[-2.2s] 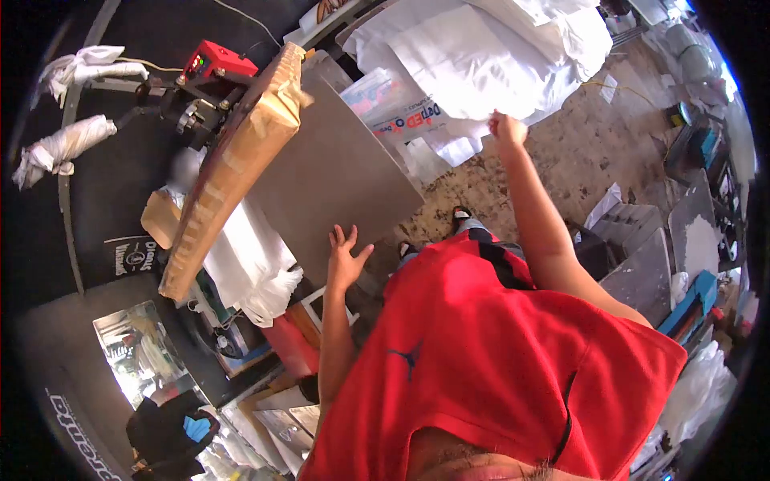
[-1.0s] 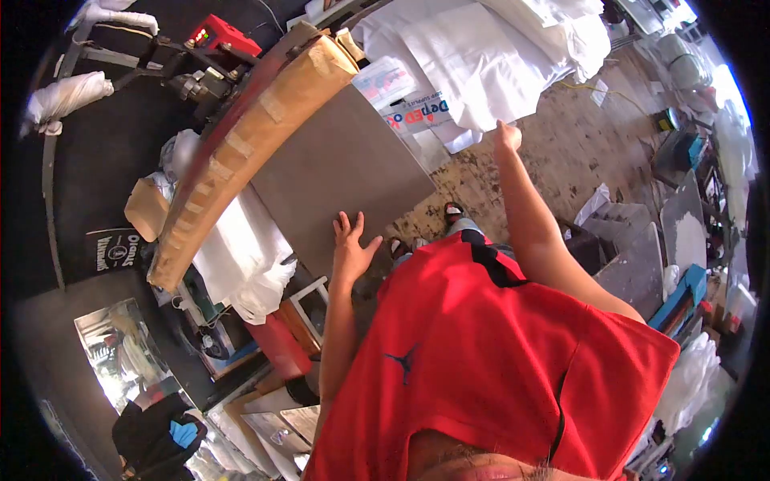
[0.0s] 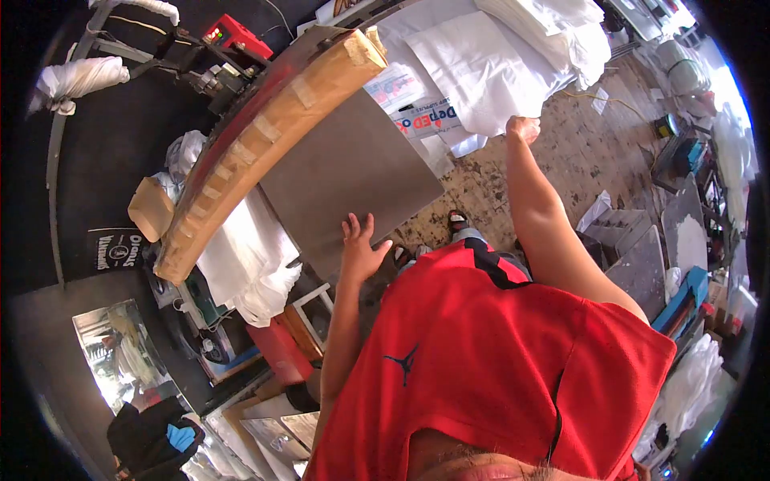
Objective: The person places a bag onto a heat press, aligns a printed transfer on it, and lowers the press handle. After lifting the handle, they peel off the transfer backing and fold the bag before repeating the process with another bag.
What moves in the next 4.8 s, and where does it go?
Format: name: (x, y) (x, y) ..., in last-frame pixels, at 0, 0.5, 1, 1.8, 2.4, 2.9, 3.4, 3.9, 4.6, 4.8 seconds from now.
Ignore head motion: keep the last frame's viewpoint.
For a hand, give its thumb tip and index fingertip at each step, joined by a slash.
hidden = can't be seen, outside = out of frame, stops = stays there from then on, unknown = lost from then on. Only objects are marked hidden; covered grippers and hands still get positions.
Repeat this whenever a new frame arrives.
white tote bag: (476, 72) (514, 47) (453, 132) (348, 195) (298, 238) (325, 204) (341, 194) stops
left hand: (390, 240)/(369, 211) (392, 236)/(368, 206) (452, 192)/(442, 165) (305, 227)/(293, 223) (278, 254)/(267, 232) (327, 234)/(320, 214) (320, 240)/(314, 244) (314, 239)/(315, 241) (302, 222)/(300, 226) (280, 167)/(269, 169)
right hand: (521, 113)/(527, 118) (550, 37)/(554, 35) (479, 100)/(471, 95) (502, 277)/(489, 300) (331, 260)/(333, 234) (374, 166)/(373, 169) (376, 162)/(378, 146) (378, 235)/(364, 221) (378, 255)/(365, 245) (374, 247)/(358, 240)

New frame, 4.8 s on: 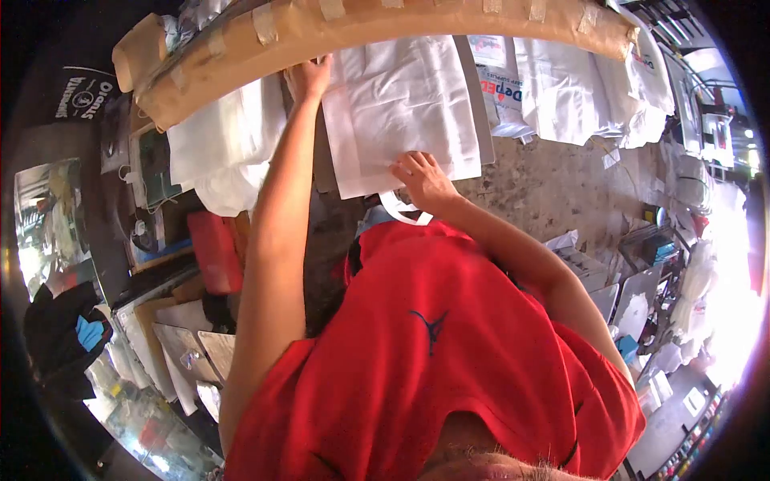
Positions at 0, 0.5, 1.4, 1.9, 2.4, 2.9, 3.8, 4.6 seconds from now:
left hand: (333, 49)/(317, 46) (336, 45)/(321, 38) (343, 48)/(327, 37) (371, 76)/(355, 48) (396, 89)/(364, 45) (398, 94)/(360, 52) (400, 97)/(371, 48) unknown
right hand: (405, 182)/(392, 166) (407, 178)/(395, 169) (406, 177)/(394, 168) (406, 176)/(396, 169) (415, 166)/(406, 161) (434, 59)/(457, 44) (439, 47)/(442, 40) (418, 220)/(407, 201)

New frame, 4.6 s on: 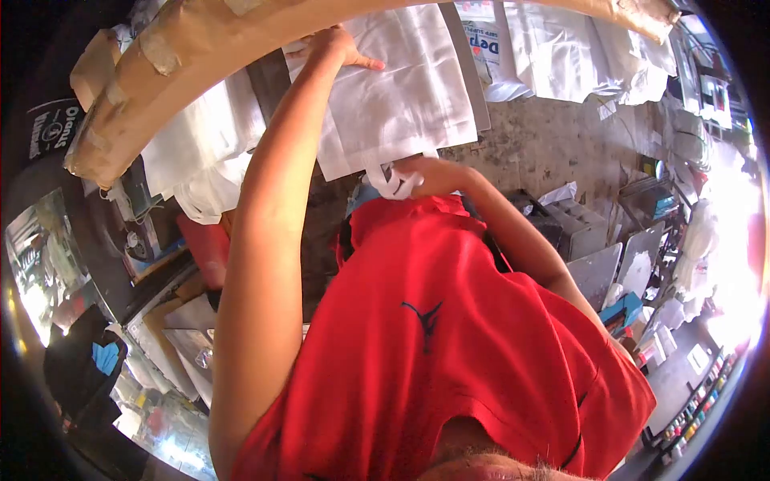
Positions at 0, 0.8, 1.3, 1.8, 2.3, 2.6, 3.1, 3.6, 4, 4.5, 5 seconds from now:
white tote bag: (385, 84) (386, 82) (379, 82) (373, 82) (371, 75) (375, 70) (386, 134) (391, 178) (395, 173) stops
red heat press upper platen with handle: (289, 12) (289, 12) (289, 12) (289, 12) (289, 12) outside (363, 42) (367, 70) (365, 67) (375, 47) (369, 51)
right hand: (412, 197)/(398, 177) (455, 120)/(467, 123) (427, 129)/(424, 83) (414, 147)/(390, 81) (419, 181)/(397, 106) unknown

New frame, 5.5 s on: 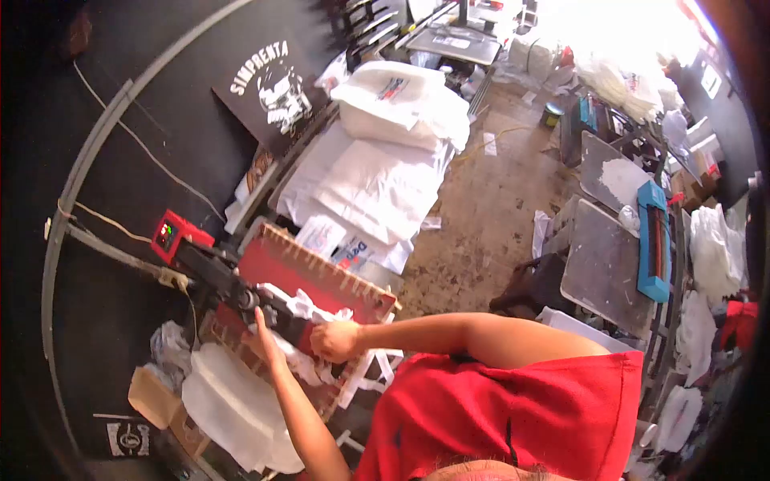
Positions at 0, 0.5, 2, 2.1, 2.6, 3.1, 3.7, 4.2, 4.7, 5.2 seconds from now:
white tote bag: (367, 370) (367, 370) (367, 370) (367, 370) (367, 370) (367, 370) (367, 370) (367, 370) (367, 370) (342, 352)
red heat press upper platen with handle: (298, 315) (297, 314) (297, 314) (297, 314) (289, 313) (287, 324) (274, 367) stops
left hand: (257, 305)/(247, 324) (258, 306)/(249, 323) (264, 311)/(257, 311) (263, 312)/(256, 311) (262, 313)/(259, 318) (256, 308)/(253, 312) (328, 431)/(345, 429) (342, 401)/(347, 399) (337, 401)/(346, 402) (319, 373)/(310, 371)
right hand: (323, 353)/(324, 350) (452, 325)/(462, 325) (414, 349)/(415, 335) (381, 356)/(376, 343) (317, 375)/(331, 356) (315, 375)/(314, 359) (408, 354)/(413, 359) (386, 315)/(387, 318) (389, 313)/(390, 315) (370, 362)/(353, 358)

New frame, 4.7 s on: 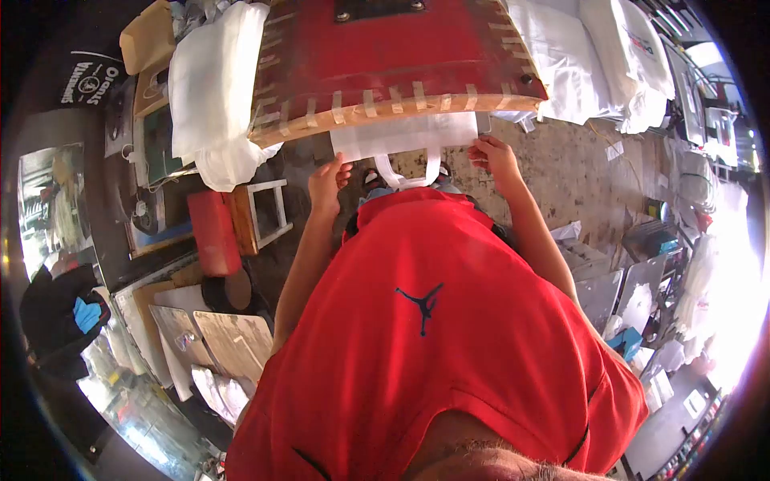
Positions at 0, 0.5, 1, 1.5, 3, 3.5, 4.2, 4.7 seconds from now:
white tote bag: (404, 135) (411, 118) (406, 105) (405, 103) (412, 83) (393, 76) stops
printed DepED transfer sheet: (493, 65) (493, 65) (493, 65) (493, 65) (493, 65) (516, 38) (395, 42) (391, 50)
left hand: (338, 153)/(342, 162) (363, 111)/(357, 101) (367, 44)/(363, 31) (370, 33)/(366, 21) (423, 110)/(404, 35) (434, 143)/(413, 99) (338, 134)/(329, 142) (397, 106)/(382, 74)
right hand: (477, 138)/(473, 139) (420, 153)/(412, 133) (403, 148)/(394, 134) (399, 145)/(397, 141) (485, 77)/(484, 87) (512, 43)/(514, 49) (431, 49)/(429, 50) (431, 65)/(433, 63)

